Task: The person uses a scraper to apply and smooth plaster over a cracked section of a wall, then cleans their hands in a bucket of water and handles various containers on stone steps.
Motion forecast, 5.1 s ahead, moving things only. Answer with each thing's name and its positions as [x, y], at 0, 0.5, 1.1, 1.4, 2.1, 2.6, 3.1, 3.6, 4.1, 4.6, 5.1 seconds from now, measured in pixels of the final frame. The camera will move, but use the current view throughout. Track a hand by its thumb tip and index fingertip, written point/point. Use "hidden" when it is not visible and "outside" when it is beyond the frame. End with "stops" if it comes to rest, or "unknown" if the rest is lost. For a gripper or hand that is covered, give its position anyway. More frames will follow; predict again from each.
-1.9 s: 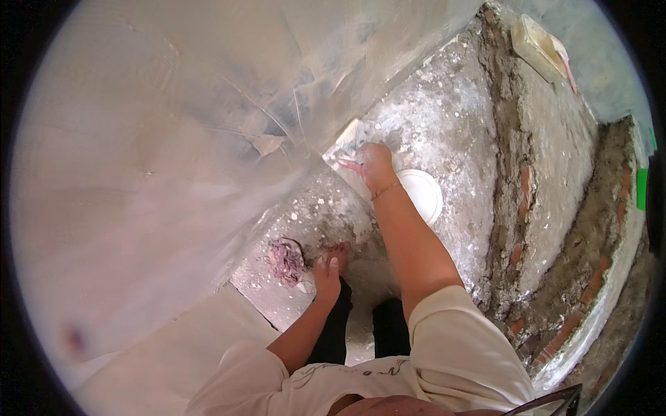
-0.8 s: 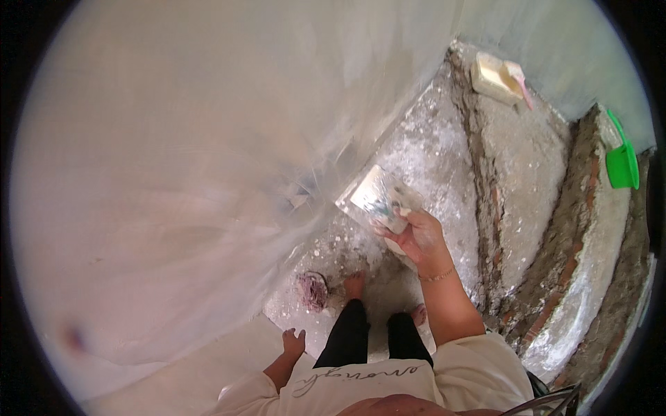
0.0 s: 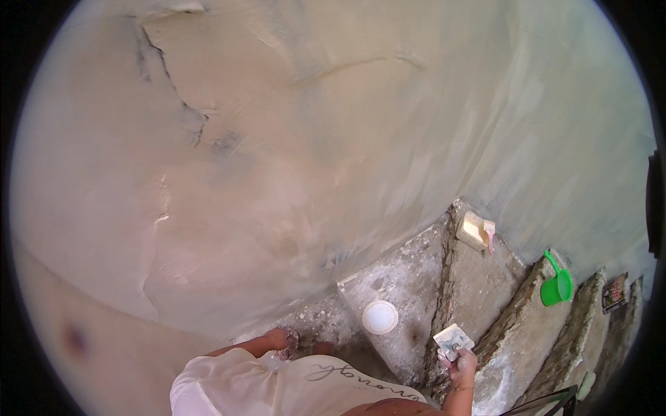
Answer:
plaster-coated metal scraper: [453, 341] [457, 364] [459, 357] [462, 353] [457, 313] [385, 146] [374, 113] [491, 227] [498, 245] [494, 241] [282, 105]
left hand: [294, 343]/[284, 339] [336, 263]/[327, 221] [191, 169]/[142, 116] [170, 85]/[142, 28] [133, 161]/[98, 118] [91, 230]/[71, 206] [121, 231]/[107, 192] [160, 155]/[148, 95] [177, 120]/[166, 66] [147, 123]/[133, 60] [115, 248]/[109, 211]
right hand: [457, 348]/[454, 340] [461, 369]/[459, 359] [463, 362]/[462, 352] [464, 356]/[464, 346] [462, 323]/[464, 310] [389, 173]/[392, 152] [380, 143]/[383, 115] [489, 253]/[495, 239] [499, 264]/[503, 256] [496, 260]/[499, 250] [299, 134]/[286, 88]

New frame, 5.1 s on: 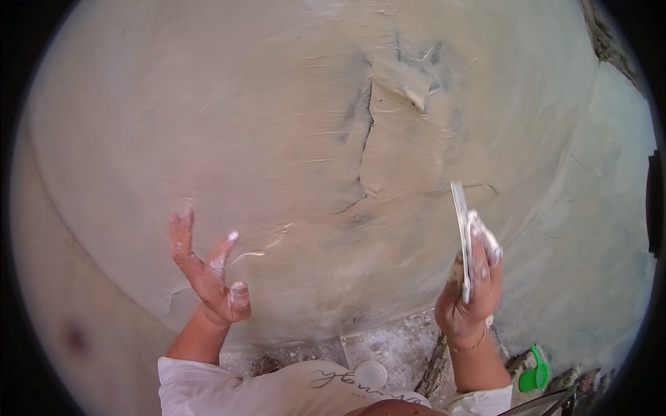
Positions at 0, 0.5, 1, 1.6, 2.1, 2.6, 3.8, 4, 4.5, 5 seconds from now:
plaster-coated metal scraper: [462, 237] [377, 176] [485, 156] [356, 182] [368, 178] [497, 124] [446, 66] [395, 39] [368, 229] [373, 214]
left hand: [237, 285]/[225, 235] [275, 331]/[283, 326] [260, 359]/[256, 360] [247, 368]/[242, 371] [248, 367]/[243, 368] [246, 367]/[243, 370] [251, 365]/[246, 366] [253, 370]/[250, 368] [248, 373]/[242, 372] [258, 372]/[256, 369]
right hand: [463, 258]/[474, 231] [384, 200]/[366, 172] [490, 183]/[494, 156] [377, 212]/[367, 169] [376, 205]/[354, 177] [491, 155]/[494, 121] [465, 90]/[449, 52] [428, 68]/[402, 36] [388, 255]/[369, 229] [387, 240]/[365, 213]

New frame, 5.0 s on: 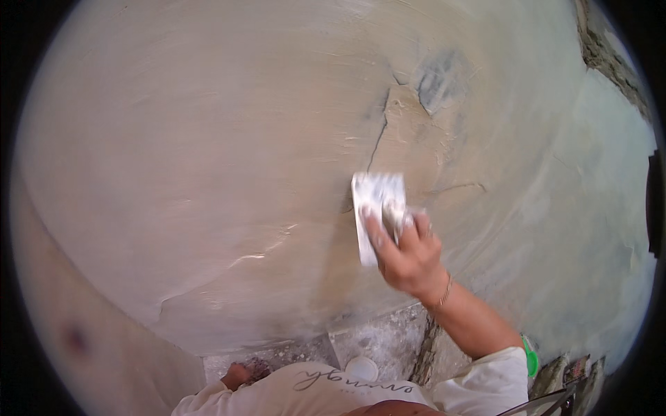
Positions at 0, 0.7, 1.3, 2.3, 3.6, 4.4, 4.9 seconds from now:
plaster-coated metal scraper: [379, 211] [362, 232] [367, 237] [372, 174] [467, 56] [367, 236] [357, 259]
right hand: [392, 236]/[372, 211] [369, 252]/[352, 235] [391, 236]/[382, 229] [401, 174]/[402, 165] [502, 54]/[495, 45] [400, 247]/[394, 243] [495, 18]/[489, 8]

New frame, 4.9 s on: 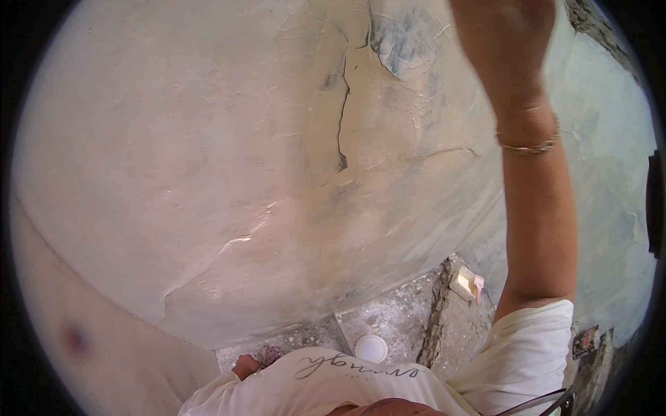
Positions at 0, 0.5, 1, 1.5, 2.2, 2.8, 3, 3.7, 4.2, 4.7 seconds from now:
plaster-coated metal scraper: [342, 234] [338, 252] [390, 142] [358, 154] [322, 235] [321, 210] [353, 256] [435, 22] [335, 263] [423, 335]
right hand: outside [361, 268]/[351, 258] [423, 157]/[413, 148] [406, 156]/[401, 150] [337, 265]/[319, 245] [334, 239]/[318, 218] [370, 273]/[354, 258] [424, 44]/[409, 23] [350, 285]/[335, 272] [423, 341]/[424, 338]

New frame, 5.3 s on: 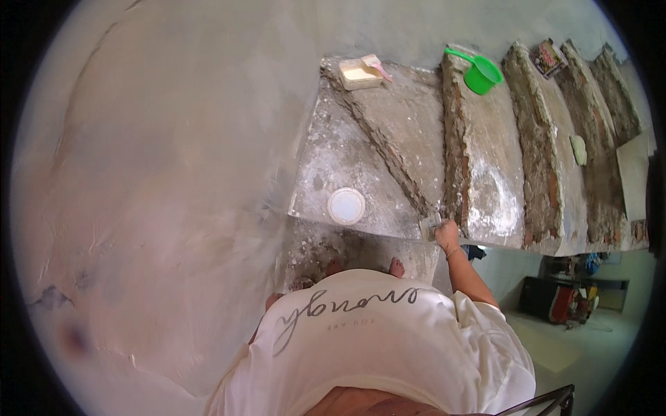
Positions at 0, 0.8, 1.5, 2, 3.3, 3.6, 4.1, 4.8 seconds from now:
plaster-coated metal scraper: [431, 227] [419, 218] [389, 207] [354, 209] [352, 217] [388, 198] [498, 194] [498, 199]
round white plaster tub: [346, 206] [346, 206] [346, 206] [346, 206] [343, 216] [369, 199] [489, 189] [485, 194]
left hand: [285, 296]/[282, 299] [296, 284]/[294, 288] [305, 294]/[302, 296] [320, 277]/[316, 277] [318, 208]/[320, 214] [309, 212]/[314, 216] [339, 219]/[338, 224] [318, 266]/[312, 264]
right hand: [439, 229]/[439, 227] [424, 221]/[420, 218] [394, 212]/[390, 211] [359, 217]/[360, 216] [359, 218]/[360, 215] [392, 205]/[392, 198] [504, 204]/[505, 202] [499, 116]/[504, 112]

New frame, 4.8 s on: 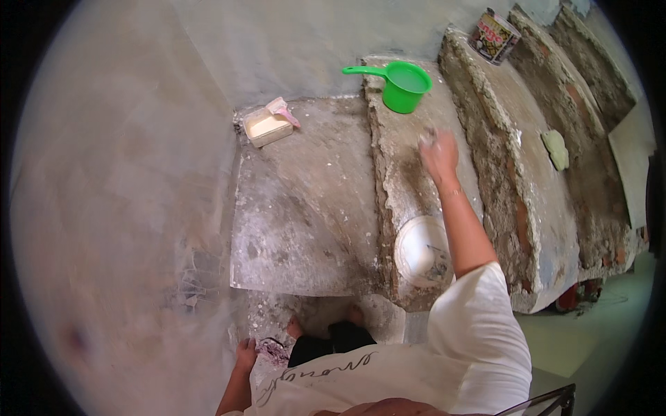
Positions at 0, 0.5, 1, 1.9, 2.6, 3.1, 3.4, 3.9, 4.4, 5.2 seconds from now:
green plastic water dipper: [405, 86] [398, 87] [408, 113] [423, 167] stops
left hand: [257, 344]/[253, 341] [262, 401]/[258, 398] [262, 381]/[257, 377] [254, 368]/[253, 368] [258, 371]/[256, 370] [257, 367]/[255, 368] [256, 363]/[256, 365] [258, 353]/[258, 353] [261, 352]/[260, 352] [351, 170]/[391, 184]
right hand: [425, 141]/[432, 132] [407, 90]/[407, 89] [424, 120]/[423, 118] [421, 159]/[419, 157] [419, 161]/[419, 159] [409, 160]/[408, 158] [413, 162]/[413, 161] [415, 156]/[416, 155] [424, 148]/[425, 161] [428, 141]/[423, 146]

